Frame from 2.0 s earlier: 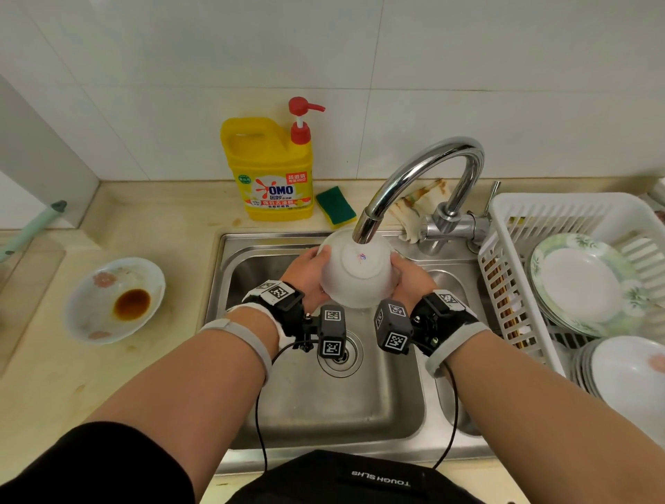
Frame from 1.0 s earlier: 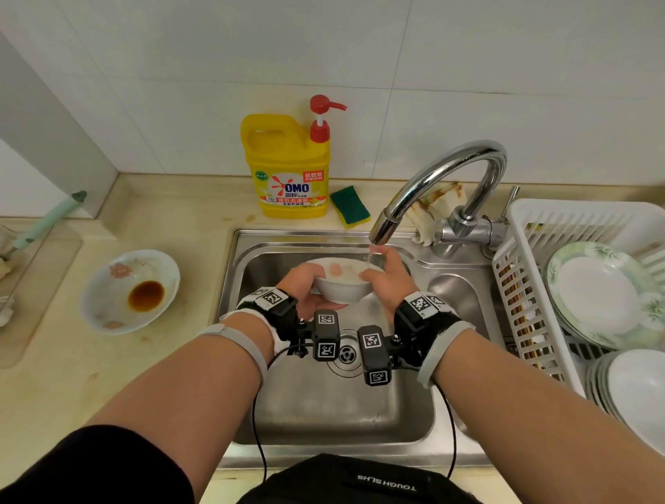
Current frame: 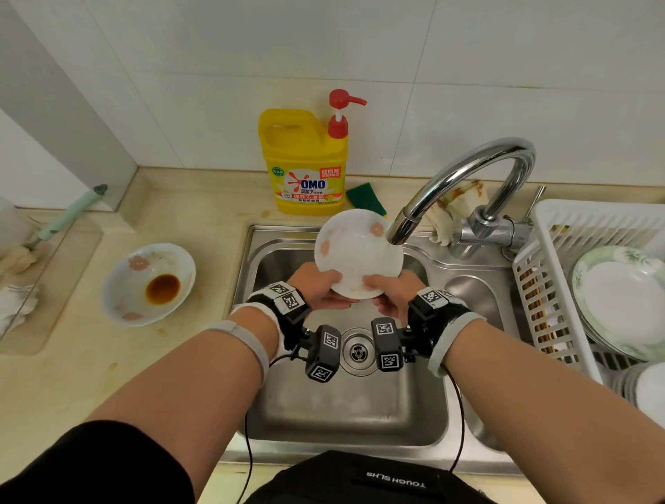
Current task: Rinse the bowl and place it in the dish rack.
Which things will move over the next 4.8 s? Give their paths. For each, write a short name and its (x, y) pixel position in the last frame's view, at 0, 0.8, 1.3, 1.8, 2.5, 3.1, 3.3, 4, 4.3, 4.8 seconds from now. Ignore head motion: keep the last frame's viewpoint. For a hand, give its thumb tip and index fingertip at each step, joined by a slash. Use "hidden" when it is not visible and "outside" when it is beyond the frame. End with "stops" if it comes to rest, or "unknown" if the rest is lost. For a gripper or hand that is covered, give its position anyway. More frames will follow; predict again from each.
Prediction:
white bowl with pink flowers: (359, 254) (361, 247) (357, 256) (359, 244) (356, 263) (356, 254) (359, 268) (375, 257) (382, 272) (347, 275)
left hand: (339, 278)/(341, 276) (349, 269)/(342, 275) (332, 276)/(334, 269) (352, 270)/(347, 274) (333, 278)/(331, 275) (333, 277)/(333, 271) (328, 280)/(333, 278) (355, 287)/(354, 263) (358, 284)/(355, 280) (311, 286)/(319, 266)
right hand: (365, 279)/(371, 283) (370, 259)/(370, 281) (365, 244)/(374, 273) (366, 257)/(365, 281) (374, 246)/(382, 278) (364, 257)/(377, 285) (371, 248)/(382, 274) (407, 258)/(405, 245) (421, 282)/(413, 275) (380, 299)/(377, 286)

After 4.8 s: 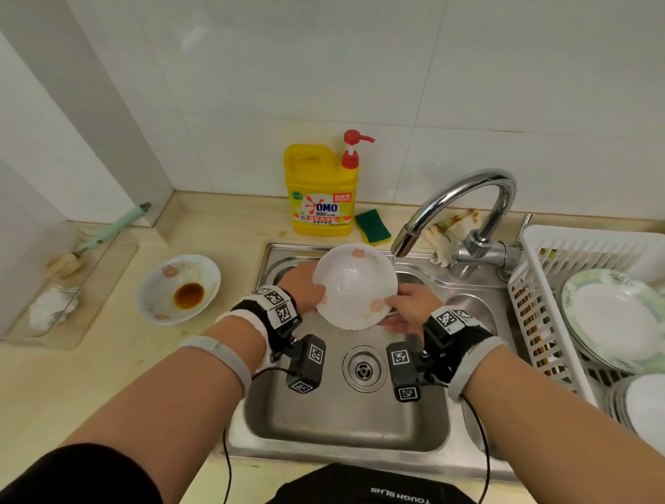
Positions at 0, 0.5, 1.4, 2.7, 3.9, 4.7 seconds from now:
white bowl with pink flowers: (354, 286) (347, 252) (367, 240) (645, 328) (649, 399) (649, 399)
left hand: (322, 293)/(329, 277) (306, 254)/(312, 225) (324, 241)/(332, 215) (662, 396)/(619, 329) (607, 401)/(566, 330) (236, 335)/(240, 323)
right hand: (384, 308)/(381, 297) (381, 267)/(376, 267) (400, 256)/(401, 243) outside outside (355, 323)/(354, 329)

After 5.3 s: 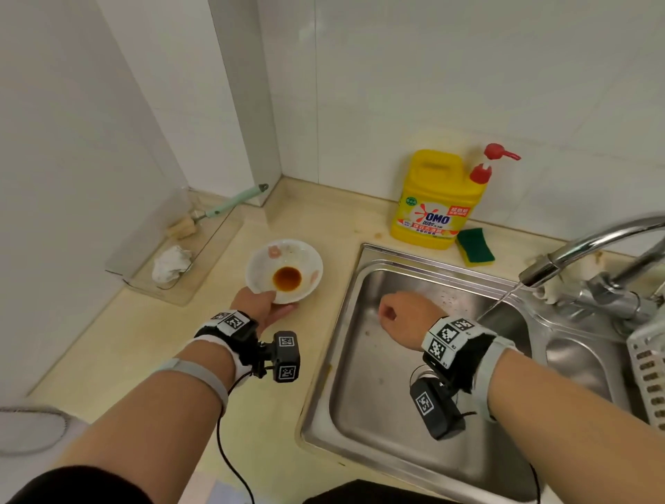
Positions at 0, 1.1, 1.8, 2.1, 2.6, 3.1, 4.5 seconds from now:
white bowl with pink flowers: (284, 271) (459, 290) (442, 289) (430, 285) (447, 289) (448, 292) (451, 296)
left hand: (276, 296)/(269, 290) (450, 295)/(454, 279) (446, 291)/(461, 273) (425, 296)/(427, 273) (436, 288)/(436, 274) (434, 289)/(435, 276) (446, 271)/(449, 263)
right hand: (383, 315)/(385, 321) (562, 386)/(551, 390) (541, 360)/(535, 367) (508, 321)/(511, 326) (496, 293)/(490, 308) (500, 281)/(499, 299) (496, 286)/(494, 300)

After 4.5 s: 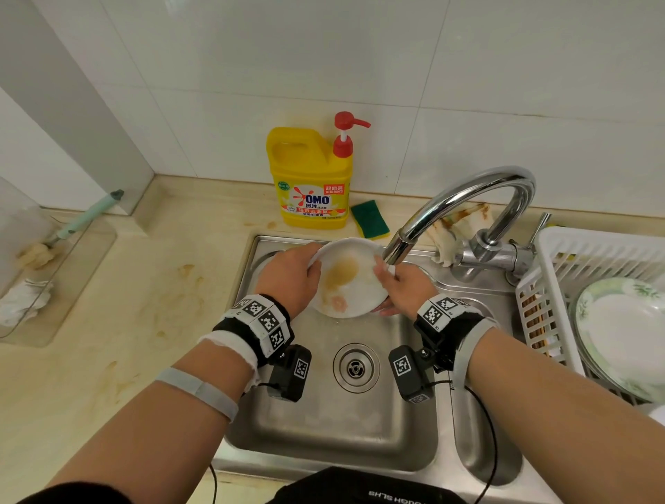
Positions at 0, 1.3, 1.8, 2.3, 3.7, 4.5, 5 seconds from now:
left hand: (317, 259)/(324, 249) (331, 301)/(329, 293) (324, 294)/(325, 286) (325, 289)/(326, 286) (334, 291)/(332, 286) (327, 283)/(326, 283) (342, 297)/(335, 291)
right hand: (373, 265)/(373, 280) (376, 259)/(375, 280) (375, 259)/(374, 278) (376, 255)/(374, 273) (373, 258)/(381, 281) (370, 275)/(369, 289) (372, 282)/(371, 281)

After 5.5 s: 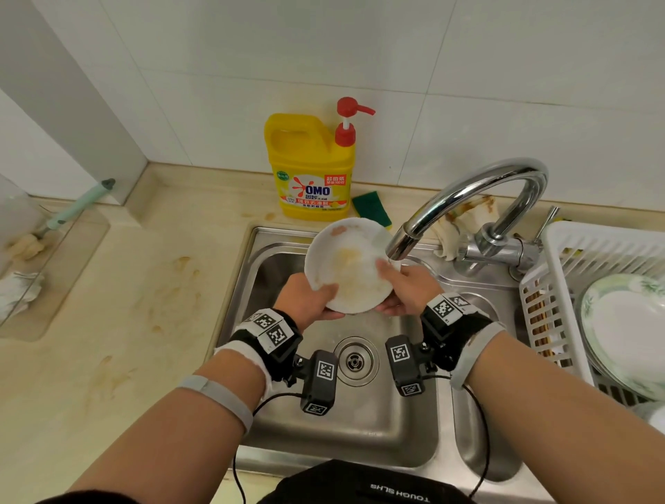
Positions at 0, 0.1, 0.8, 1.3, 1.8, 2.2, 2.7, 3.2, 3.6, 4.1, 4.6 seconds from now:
white bowl with pink flowers: (351, 265) (351, 265) (358, 271) (359, 266) (355, 271) (359, 271) (360, 272) (361, 271) (362, 265) (361, 272) (362, 277)
left hand: (335, 288)/(331, 280) (335, 287)/(331, 280) (332, 282)/(332, 276) (337, 285)/(332, 274) (341, 298)/(337, 288) (337, 295)/(338, 289) (333, 287)/(332, 286) (334, 284)/(331, 281) (351, 293)/(352, 292) (332, 289)/(335, 281) (331, 285)/(330, 277)
right hand: (376, 258)/(376, 282) (378, 250)/(379, 281) (373, 276)/(375, 280) (374, 274)/(374, 279) (376, 267)/(380, 289) (369, 288)/(374, 292) (372, 282)/(378, 284) (380, 268)/(380, 283) (361, 294)/(366, 298) (375, 270)/(379, 293) (380, 260)/(385, 283)

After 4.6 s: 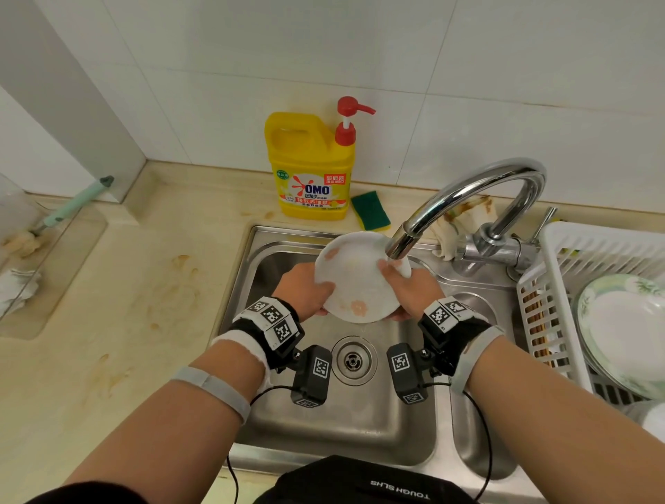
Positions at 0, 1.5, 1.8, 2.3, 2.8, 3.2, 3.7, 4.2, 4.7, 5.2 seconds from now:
white bowl with pink flowers: (362, 276) (361, 277) (360, 267) (363, 271) (361, 273) (348, 274) (362, 274) (367, 279) (376, 282) (371, 282)
left hand: (330, 284)/(329, 276) (333, 288)/(331, 285) (346, 296)/(346, 291) (337, 291)/(334, 289) (336, 280)/(332, 260) (316, 265)/(320, 264) (335, 287)/(326, 261) (335, 267)/(344, 269) (348, 277)/(350, 281) (344, 274)/(347, 279)
right hand: (379, 260)/(384, 282) (375, 268)/(382, 288) (360, 291)/(364, 293) (373, 261)/(386, 289) (378, 269)/(380, 289) (387, 265)/(379, 285) (397, 279)/(399, 269) (388, 265)/(394, 258) (375, 257)/(409, 254) (359, 274)/(393, 257)

